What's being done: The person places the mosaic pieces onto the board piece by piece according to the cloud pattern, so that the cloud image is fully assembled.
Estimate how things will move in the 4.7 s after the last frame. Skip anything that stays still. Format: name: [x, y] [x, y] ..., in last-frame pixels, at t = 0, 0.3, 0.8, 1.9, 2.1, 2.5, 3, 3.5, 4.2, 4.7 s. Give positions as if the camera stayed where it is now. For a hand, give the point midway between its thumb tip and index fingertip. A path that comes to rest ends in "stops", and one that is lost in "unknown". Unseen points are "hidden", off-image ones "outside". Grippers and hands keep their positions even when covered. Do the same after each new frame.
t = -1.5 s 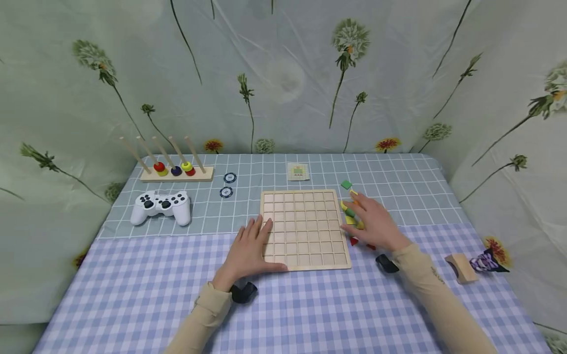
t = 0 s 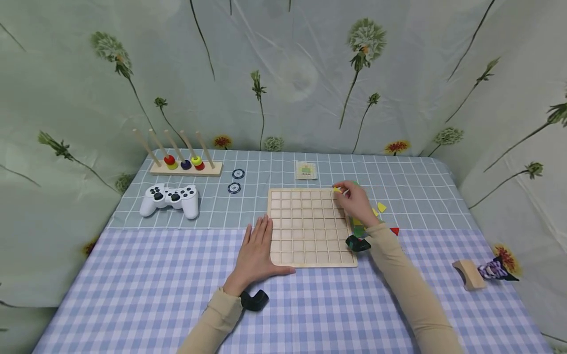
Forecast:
yellow quarter-circle tile: [337, 190] [311, 198] [297, 203] stops
orange square tile: hidden [364, 207] [364, 207] hidden hidden [364, 207] [367, 205] [324, 202] [306, 203] [306, 203]
right hand: [334, 190] [310, 198] [295, 202] [344, 199] [356, 203] [362, 208] [363, 208] [323, 203] [306, 202] [308, 203]

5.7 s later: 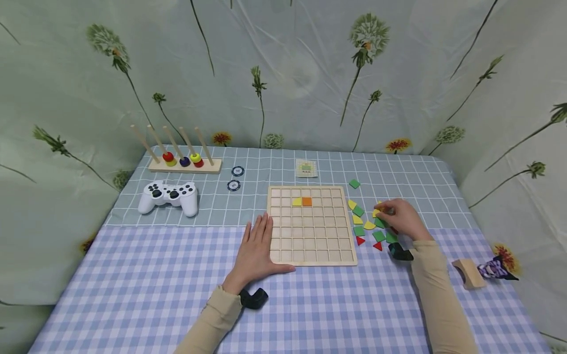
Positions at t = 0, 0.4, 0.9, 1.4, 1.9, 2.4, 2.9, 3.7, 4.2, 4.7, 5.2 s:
yellow quarter-circle tile: [376, 212] [376, 212] [369, 203] [329, 197] [316, 199] stops
yellow quarter-circle tile: [352, 205] [352, 205] [352, 205] [352, 205] [352, 205] [352, 205] [352, 205] [351, 203] [346, 197] [294, 209] [286, 211]
right hand: [375, 213] [376, 214] [365, 204] [326, 197] [316, 199] [316, 202] [346, 196] [350, 206] [341, 197] [292, 210] [284, 209]

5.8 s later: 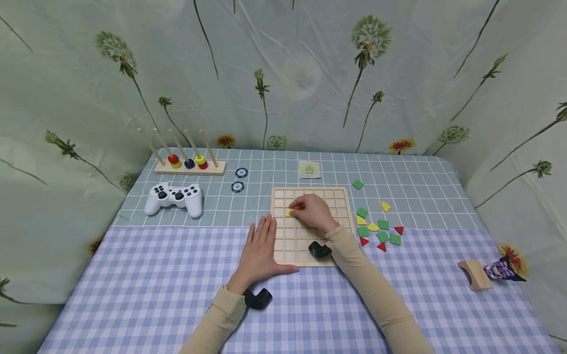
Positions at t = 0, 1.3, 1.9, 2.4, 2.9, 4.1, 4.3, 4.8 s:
green square tile: [358, 184] [358, 183] [340, 191] [306, 210] [300, 211] stops
right hand: [287, 211] [357, 185] [339, 194] [306, 210] [298, 210] [356, 204] [362, 209] [362, 213]

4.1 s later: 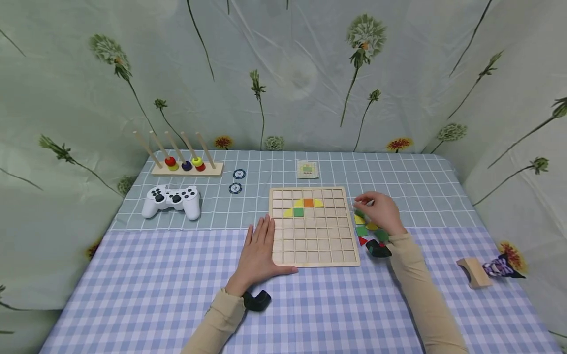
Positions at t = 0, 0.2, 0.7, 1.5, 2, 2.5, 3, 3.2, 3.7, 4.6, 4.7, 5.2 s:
green square tile: [360, 212] [360, 212] [360, 211] [313, 211] [309, 212] stops
green square tile: [381, 223] [381, 223] [381, 223] [381, 223] [381, 223] [381, 223] [381, 223] [381, 223] [383, 223] [329, 211] [324, 211] [319, 211]
right hand: [354, 203] [360, 209] [360, 213] [314, 211] [307, 211] [323, 213] [375, 220] [381, 224] [383, 226] [331, 214] [326, 213] [320, 211]

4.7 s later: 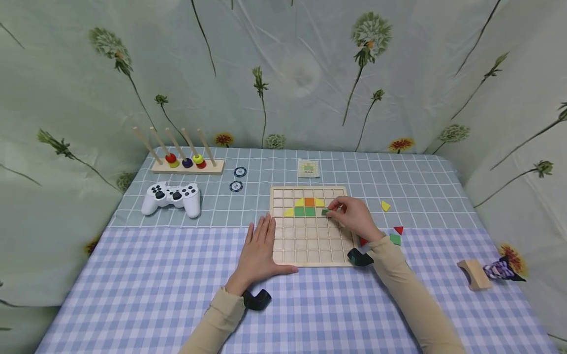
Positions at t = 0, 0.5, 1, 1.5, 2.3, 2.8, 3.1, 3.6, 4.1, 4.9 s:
green square tile: [362, 231] [362, 231] [362, 231] [362, 231] [363, 231] [362, 231] [351, 216] [333, 209] [359, 206] [361, 208]
right hand: [327, 213] [321, 211] [325, 212] [359, 223] [365, 234] [363, 232] [348, 218] [333, 210] [359, 206] [358, 223]

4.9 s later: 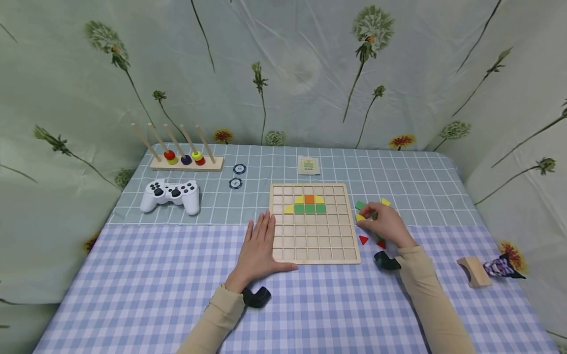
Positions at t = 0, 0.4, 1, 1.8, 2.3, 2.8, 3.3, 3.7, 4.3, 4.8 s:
yellow quarter-circle tile: [361, 218] [351, 210] [331, 209] stops
yellow quarter-circle tile: [385, 202] [385, 202] [385, 202] [385, 203] [385, 203] [383, 203] [356, 203] [312, 212] [288, 218] [289, 219]
right hand: [359, 221] [349, 212] [330, 208] [367, 202] [388, 205] [384, 207] [356, 205] [312, 212] [287, 218] [288, 220]

